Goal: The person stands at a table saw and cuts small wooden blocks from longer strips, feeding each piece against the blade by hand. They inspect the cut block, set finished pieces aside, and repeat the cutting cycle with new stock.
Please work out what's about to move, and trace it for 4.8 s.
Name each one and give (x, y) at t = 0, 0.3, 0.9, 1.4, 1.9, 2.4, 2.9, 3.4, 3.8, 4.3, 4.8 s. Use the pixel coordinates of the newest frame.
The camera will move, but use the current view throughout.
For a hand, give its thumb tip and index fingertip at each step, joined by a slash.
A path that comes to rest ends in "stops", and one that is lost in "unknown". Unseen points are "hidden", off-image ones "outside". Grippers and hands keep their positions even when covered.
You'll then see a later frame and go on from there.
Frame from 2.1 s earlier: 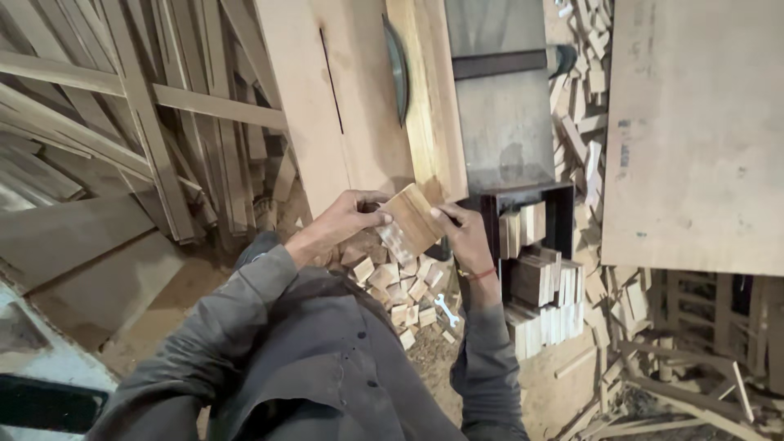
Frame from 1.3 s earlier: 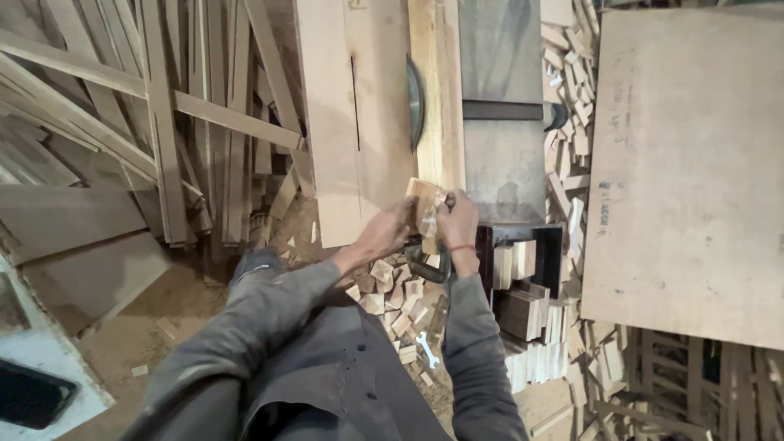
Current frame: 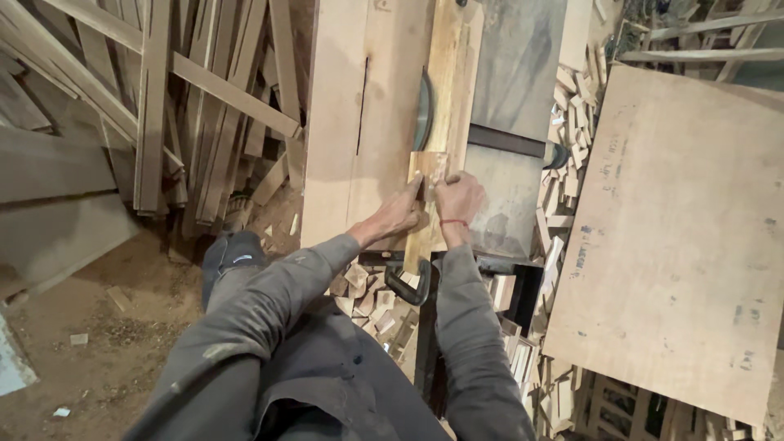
wooden block with pale edge and white marks: (428, 174) (429, 165) (432, 151) (436, 143) (435, 131) (442, 81) (413, 197) (374, 210) (387, 93) (394, 240) (422, 193)
left hand: (419, 208)/(420, 164) (421, 201)/(425, 165) (433, 205)/(427, 163) (440, 202)/(442, 157) (426, 227)/(430, 191) (352, 222)/(356, 185) (375, 175)/(375, 149) (358, 195)/(350, 199) (389, 78)/(382, 68) (380, 232)/(389, 225) (408, 235)/(418, 198)
right hand: (440, 176)/(446, 180) (443, 164)/(448, 169) (445, 150)/(452, 153) (454, 146)/(457, 145) (446, 129)/(453, 132) (449, 72)/(458, 79) (440, 205)/(438, 204) (402, 256)/(404, 246) (388, 277)/(387, 264) (398, 260)/(405, 247) (427, 210)/(438, 206)

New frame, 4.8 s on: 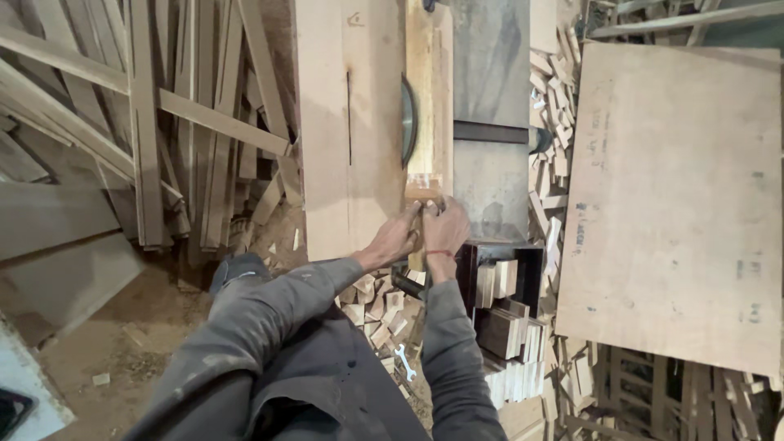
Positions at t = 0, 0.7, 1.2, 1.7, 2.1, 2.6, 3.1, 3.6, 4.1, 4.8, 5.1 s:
wooden block with pale edge and white marks: (424, 189) (424, 184) (429, 165) (429, 157) (429, 157) (435, 141) (454, 124) (427, 242) (424, 216) (422, 204) (426, 182)
left hand: (415, 231)/(421, 194) (432, 233)/(425, 195) (437, 213)/(429, 165) (440, 207)/(437, 167) (443, 209)/(433, 161) (454, 191)/(441, 144) (423, 212)/(418, 185) (407, 241)/(409, 232) (396, 232)/(402, 217) (426, 250)/(427, 212) (435, 228)/(430, 184)
right hand: (430, 205)/(440, 200) (429, 194)/(439, 193) (435, 170)/(442, 166) (436, 158)/(446, 154) (439, 156)/(447, 153) (440, 142)/(449, 140) (456, 123)/(474, 118) (457, 249)/(469, 230) (439, 218)/(446, 214) (434, 212)/(441, 214) (435, 188)/(444, 190)

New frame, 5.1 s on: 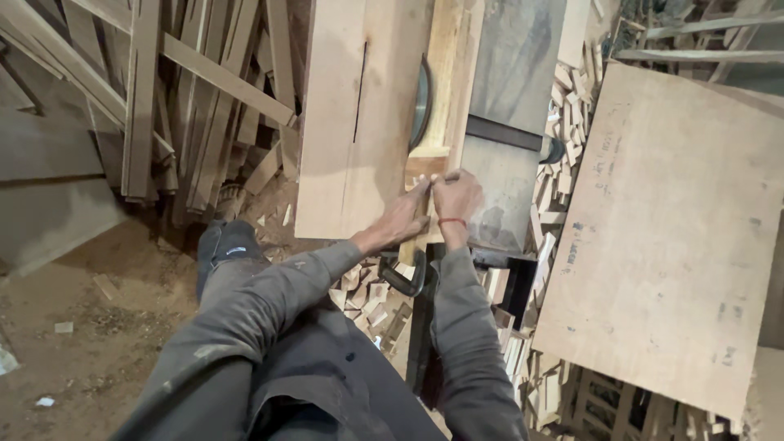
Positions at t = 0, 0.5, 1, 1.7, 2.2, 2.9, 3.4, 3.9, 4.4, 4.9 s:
wooden block with pale edge and white marks: (428, 168) (431, 148) (433, 143) (440, 132) (442, 124) (475, 199) (441, 260) (402, 286) (362, 353) (487, 342)
left hand: (430, 217)/(431, 169) (436, 192)/(437, 144) (438, 202)/(438, 151) (442, 194)/(443, 144) (441, 186)/(439, 146) (369, 196)/(379, 174) (388, 256)/(384, 257) (398, 282)/(399, 278) (354, 323)/(366, 305) (349, 306)/(354, 288)
right hand: (436, 175)/(444, 179) (444, 155)/(450, 157) (445, 148)/(453, 148) (445, 139)/(454, 142) (445, 127)/(455, 131) (488, 216)/(488, 222) (457, 287)/(453, 286) (418, 305)/(410, 301) (369, 359)/(362, 354) (480, 343)/(492, 346)

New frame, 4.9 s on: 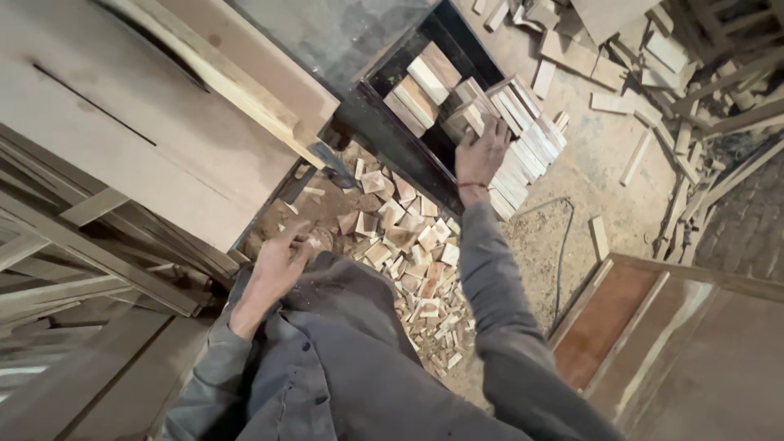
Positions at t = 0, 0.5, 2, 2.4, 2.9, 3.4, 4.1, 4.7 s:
brown wooden block: hidden (468, 137) (294, 205) (270, 200) (245, 116) (222, 93) (204, 72) (183, 50)
left hand: (312, 241)/(308, 222) (289, 252)/(284, 236) (267, 236)/(259, 212) (233, 231)/(217, 200) (236, 155)/(219, 131) (252, 124)/(218, 92) (239, 106)/(210, 75) (214, 80)/(183, 43)
right hand: (467, 128)/(480, 119) (475, 141)/(484, 129) (312, 203)/(309, 175) (292, 186)/(279, 173) (262, 115)/(267, 94) (241, 91)/(253, 80) (224, 68)/(235, 56) (205, 42)/(210, 30)

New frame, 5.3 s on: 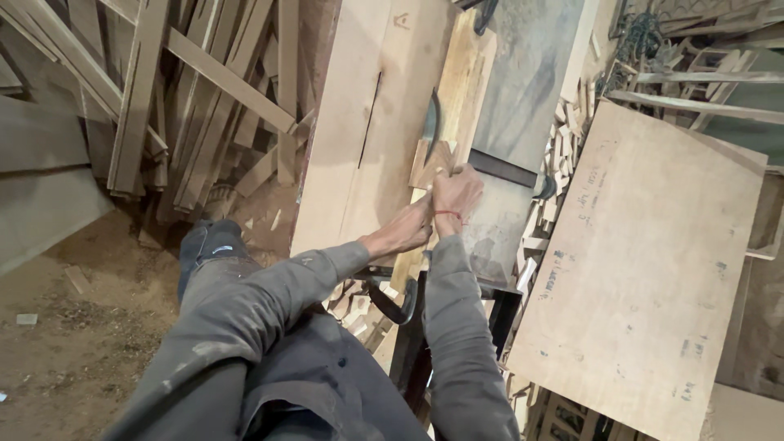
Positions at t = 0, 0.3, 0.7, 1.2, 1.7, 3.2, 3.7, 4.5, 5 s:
brown wooden block: (432, 164) (438, 158) (443, 141) (410, 230) (400, 163) (414, 224) (422, 201) (431, 182) (435, 167)
left hand: (428, 222)/(440, 181) (429, 226)/(444, 195) (376, 243)/(389, 221) (382, 233)/(393, 202) (389, 170)/(407, 159) (406, 261)/(414, 222) (413, 237)/(421, 199) (426, 242)/(433, 200) (428, 225)/(433, 189)
right hand: (445, 169)/(453, 170) (447, 162)/(456, 163) (446, 140)/(455, 145) (431, 262)/(429, 225) (397, 298)/(407, 282) (420, 235)/(428, 239) (429, 211)/(437, 216) (439, 189)/(447, 192) (446, 179)/(451, 178)

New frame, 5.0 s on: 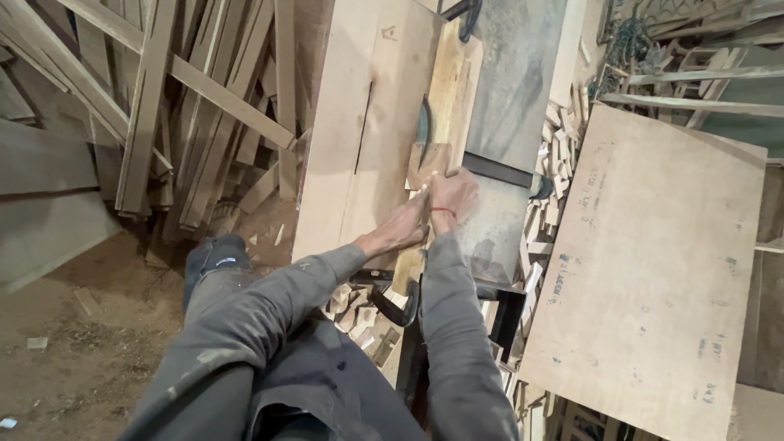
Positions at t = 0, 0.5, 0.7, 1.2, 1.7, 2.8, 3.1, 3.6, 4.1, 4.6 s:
brown wooden block: (429, 165) (436, 144) (441, 131) (373, 277) (382, 187) (381, 298) (387, 284) (415, 220) (421, 210) (428, 187)
left hand: (425, 221)/(429, 186) (377, 241)/(391, 216) (354, 237)/(366, 211) (353, 275)/(363, 265) (369, 198)/(371, 186) (365, 295)/(367, 286) (372, 269)/(371, 251) (409, 251)/(415, 218) (417, 254)/(422, 212) (427, 227)/(432, 190)
right hand: (440, 176)/(445, 175) (445, 148)/(451, 149) (441, 129)/(454, 135) (392, 279)/(388, 267) (392, 319)/(401, 303) (410, 317)/(420, 307) (402, 290)/(410, 280) (423, 227)/(431, 228) (427, 216)/(437, 218) (436, 192)/(443, 192)

